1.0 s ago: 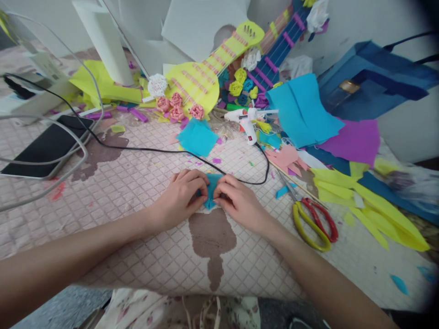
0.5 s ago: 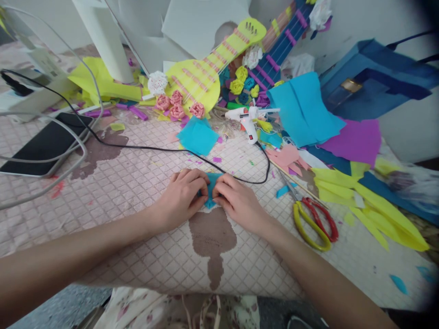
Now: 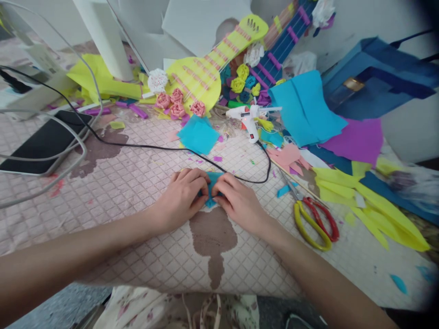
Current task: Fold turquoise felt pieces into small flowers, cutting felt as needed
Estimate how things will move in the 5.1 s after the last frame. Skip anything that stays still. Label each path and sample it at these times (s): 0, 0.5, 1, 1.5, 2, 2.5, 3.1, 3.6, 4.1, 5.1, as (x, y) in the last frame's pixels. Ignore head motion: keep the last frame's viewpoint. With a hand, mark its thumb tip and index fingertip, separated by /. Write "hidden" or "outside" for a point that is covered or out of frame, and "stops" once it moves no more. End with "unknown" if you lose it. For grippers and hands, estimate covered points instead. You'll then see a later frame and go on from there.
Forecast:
left hand: (206, 195)/(206, 198) (205, 195)/(205, 199) (206, 195)/(205, 198) (205, 194)/(205, 198) (206, 195)/(205, 198) (204, 196)/(206, 196) (206, 193)/(205, 189) (208, 194)/(205, 183) stops

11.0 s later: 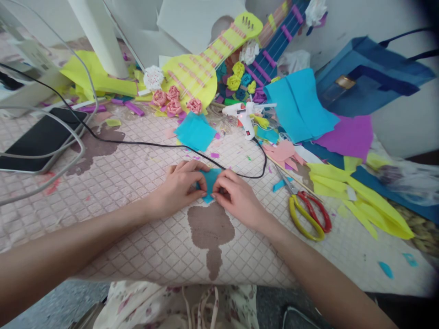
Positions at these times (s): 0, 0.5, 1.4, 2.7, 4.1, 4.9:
left hand: (203, 191)/(202, 193) (205, 191)/(203, 193) (206, 191)/(204, 194) (210, 184)/(205, 187) (206, 191)/(201, 194) (205, 190)/(201, 194)
right hand: (215, 195)/(217, 196) (213, 195)/(215, 196) (213, 197)/(214, 195) (209, 203)/(212, 194) (215, 194)/(215, 195) (215, 194)/(215, 195)

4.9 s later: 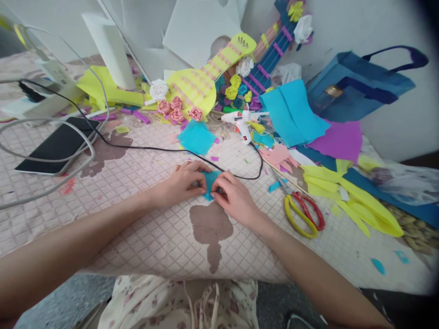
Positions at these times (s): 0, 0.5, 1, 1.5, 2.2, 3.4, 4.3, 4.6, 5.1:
left hand: (205, 190)/(202, 193) (205, 190)/(203, 192) (205, 190)/(202, 192) (204, 191)/(202, 193) (205, 191)/(204, 189) (205, 190)/(204, 180) (205, 197)/(202, 178) stops
right hand: (215, 194)/(215, 195) (215, 194)/(214, 195) (214, 194)/(214, 195) (214, 194)/(214, 195) (212, 191)/(214, 193) (211, 192)/(213, 193) (215, 190)/(216, 188) (214, 193)/(214, 190) (229, 175)/(227, 179)

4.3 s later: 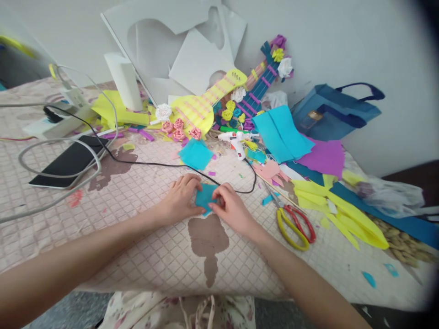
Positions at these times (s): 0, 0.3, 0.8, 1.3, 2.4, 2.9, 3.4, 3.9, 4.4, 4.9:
left hand: (203, 210)/(201, 192) (201, 203)/(200, 190) (200, 202)/(202, 189) (203, 192)/(204, 183) (204, 188)/(202, 180) (208, 184)/(207, 177) (206, 180)/(203, 186) (199, 171)/(200, 177) (201, 187)/(203, 182) (200, 189)/(202, 190)
right hand: (212, 203)/(213, 201) (212, 206)/(212, 203) (225, 189)/(224, 193) (216, 191)/(219, 189) (221, 187)/(222, 187) (227, 179)/(221, 181) (221, 189)/(208, 181) (235, 179)/(220, 176) (221, 190)/(218, 188) (229, 189)/(219, 186)

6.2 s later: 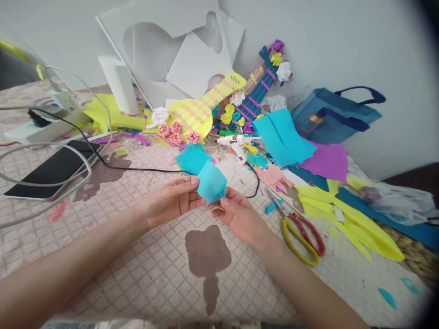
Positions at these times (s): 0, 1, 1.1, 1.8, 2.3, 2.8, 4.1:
small folded turquoise felt piece: (211, 183) (211, 217) (211, 216) (209, 216) (207, 218) (207, 215) (207, 214)
left hand: (200, 180)/(204, 183) (210, 202)/(206, 208) (212, 203)/(209, 204) (209, 196)/(204, 197) (201, 196)/(201, 194) (196, 217)/(206, 214) (202, 224)/(201, 230)
right hand: (220, 200)/(218, 197) (220, 207)/(215, 195) (219, 208)/(213, 195) (217, 214)/(215, 186) (219, 217)/(215, 192) (228, 222)/(214, 215) (218, 225)/(218, 227)

